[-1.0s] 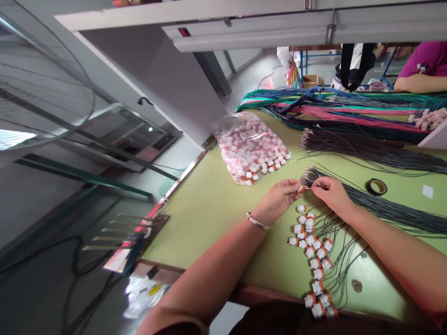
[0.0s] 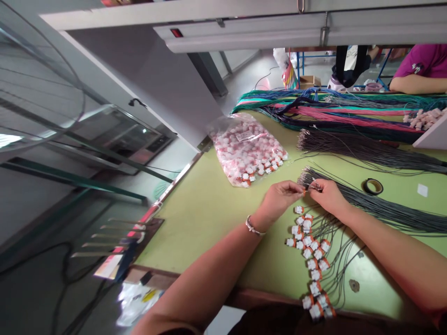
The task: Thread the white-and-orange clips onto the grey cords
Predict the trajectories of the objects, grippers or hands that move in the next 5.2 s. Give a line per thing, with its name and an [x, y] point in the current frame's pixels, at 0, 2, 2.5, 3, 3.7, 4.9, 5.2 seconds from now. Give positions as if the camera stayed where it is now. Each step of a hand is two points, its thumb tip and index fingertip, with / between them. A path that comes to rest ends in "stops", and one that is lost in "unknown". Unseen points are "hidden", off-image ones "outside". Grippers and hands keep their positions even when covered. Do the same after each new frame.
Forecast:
white-and-orange clip: hidden hidden hidden [290, 181] [297, 189] [301, 193] [301, 192]
right hand: [309, 192]/[311, 196] [310, 190]/[304, 185] [310, 189]/[313, 191] [307, 187]/[309, 193] [308, 190]/[308, 193] [307, 197]/[307, 200] [309, 197]/[307, 195]

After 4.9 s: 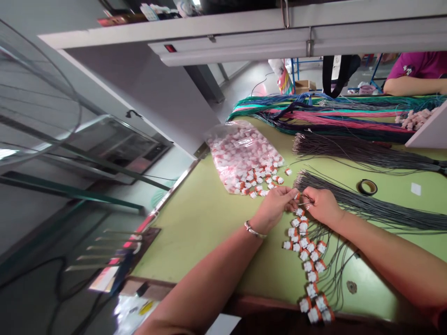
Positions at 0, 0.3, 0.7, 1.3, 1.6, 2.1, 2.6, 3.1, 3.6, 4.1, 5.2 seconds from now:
white-and-orange clip: [297, 196] [296, 195] [298, 196] [300, 195] [299, 214] hidden hidden hidden hidden hidden hidden
white-and-orange clip: [288, 171] [288, 171] [288, 171] [288, 171] [288, 171] [291, 171] [294, 192] [296, 193] [298, 196] [299, 194] hidden
left hand: [300, 190]/[296, 199] [299, 188]/[295, 196] [301, 189]/[297, 198] [301, 190]/[298, 197] [303, 205]/[299, 210] [293, 174]/[291, 172] [294, 192]/[295, 188] [296, 192]/[296, 191] [301, 194]/[297, 195] [301, 191]/[297, 193] [284, 181]/[286, 183]
right hand: [303, 200]/[303, 203] [305, 200]/[304, 198] [304, 200]/[304, 199] [304, 198]/[306, 198] [307, 189]/[309, 192] [308, 190]/[306, 187] [307, 192]/[309, 194] [307, 197]/[308, 198] [306, 199]/[306, 200] [306, 197]/[306, 197] [305, 192]/[305, 192]

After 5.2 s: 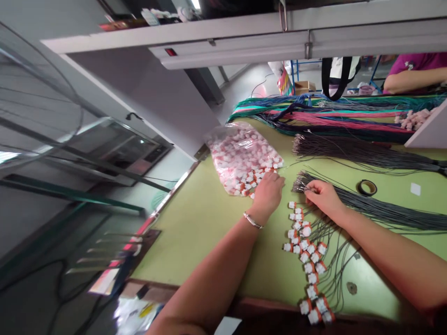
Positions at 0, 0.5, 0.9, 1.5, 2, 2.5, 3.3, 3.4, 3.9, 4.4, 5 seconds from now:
white-and-orange clip: [281, 181] [297, 191] [300, 195] [301, 194] [303, 201] hidden hidden hidden hidden hidden hidden
white-and-orange clip: hidden [279, 180] [279, 180] [279, 180] [279, 180] [282, 180] [297, 191] [297, 192] [302, 196] [301, 196] [309, 219]
left hand: [284, 182]/[286, 184] [298, 190]/[298, 192] [301, 195]/[298, 194] [303, 195]/[300, 196] [306, 203]/[304, 203] [285, 185]/[289, 184] [298, 191]/[299, 191] [300, 192]/[298, 193] [305, 195]/[300, 199] [305, 193]/[300, 198] [306, 212]/[308, 213]

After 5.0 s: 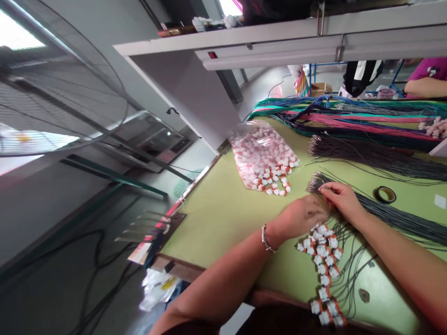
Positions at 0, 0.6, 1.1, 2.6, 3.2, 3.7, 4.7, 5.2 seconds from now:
white-and-orange clip: hidden [294, 182] [318, 197] [321, 196] [321, 198] hidden hidden hidden
white-and-orange clip: hidden hidden [298, 179] [298, 179] [298, 179] [298, 179] [314, 192] [313, 191]
left hand: [321, 212]/[322, 213] [298, 185]/[300, 182] [321, 197]/[321, 197] [320, 201]/[318, 199] [321, 201]/[318, 199] [299, 183]/[303, 179] [314, 193]/[314, 193] [311, 192]/[312, 190]
right hand: [322, 191]/[320, 190] [324, 197]/[324, 197] [322, 199]/[324, 199] [323, 199]/[323, 201] [322, 199]/[323, 201] [322, 193]/[319, 189] [321, 197]/[320, 200] [323, 198]/[322, 202]

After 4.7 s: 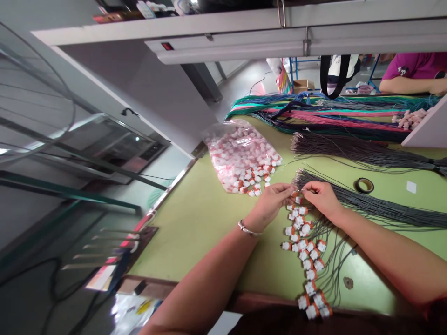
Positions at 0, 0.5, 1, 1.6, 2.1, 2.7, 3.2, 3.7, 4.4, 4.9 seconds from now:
white-and-orange clip: [295, 190] [295, 189] [296, 193] [298, 192] [299, 193] [311, 225] hidden hidden hidden hidden
white-and-orange clip: [267, 184] [267, 184] [267, 184] [267, 184] [267, 184] [267, 184] [270, 184] [294, 189] [300, 194] [299, 193]
left hand: [296, 190]/[297, 191] [294, 190]/[295, 188] [296, 193]/[294, 191] [299, 191]/[296, 191] [301, 191]/[298, 191] [311, 223]/[311, 224] [269, 186]/[274, 182] [295, 188]/[296, 187] [302, 191]/[297, 195] [302, 189]/[297, 193]
right hand: [304, 193]/[303, 196] [305, 195]/[305, 199] [306, 197]/[305, 200] [305, 197]/[305, 197] [305, 198]/[305, 197] [306, 184]/[303, 185] [305, 191]/[305, 193] [306, 194]/[305, 197] [304, 197]/[304, 201] [307, 196]/[307, 197]

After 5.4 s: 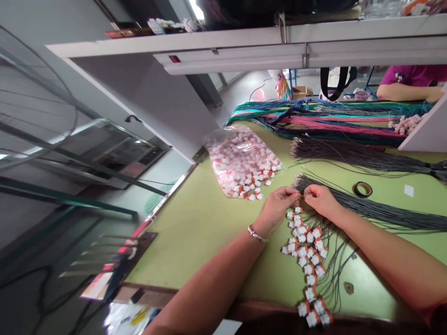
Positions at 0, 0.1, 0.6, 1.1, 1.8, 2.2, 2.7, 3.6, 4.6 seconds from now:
white-and-orange clip: hidden hidden hidden hidden [258, 196] [263, 198] [289, 198] [296, 200] [295, 201]
left hand: [301, 196]/[297, 196] [300, 196]/[297, 196] [303, 196]/[299, 197] [304, 202]/[301, 204] unknown
right hand: [306, 199]/[306, 200] [306, 198]/[307, 199] [306, 199]/[307, 200] [307, 195]/[307, 198] [305, 191]/[305, 190] [304, 193]/[303, 194] [305, 198]/[303, 201] [304, 200]/[303, 204] [306, 202]/[306, 202]

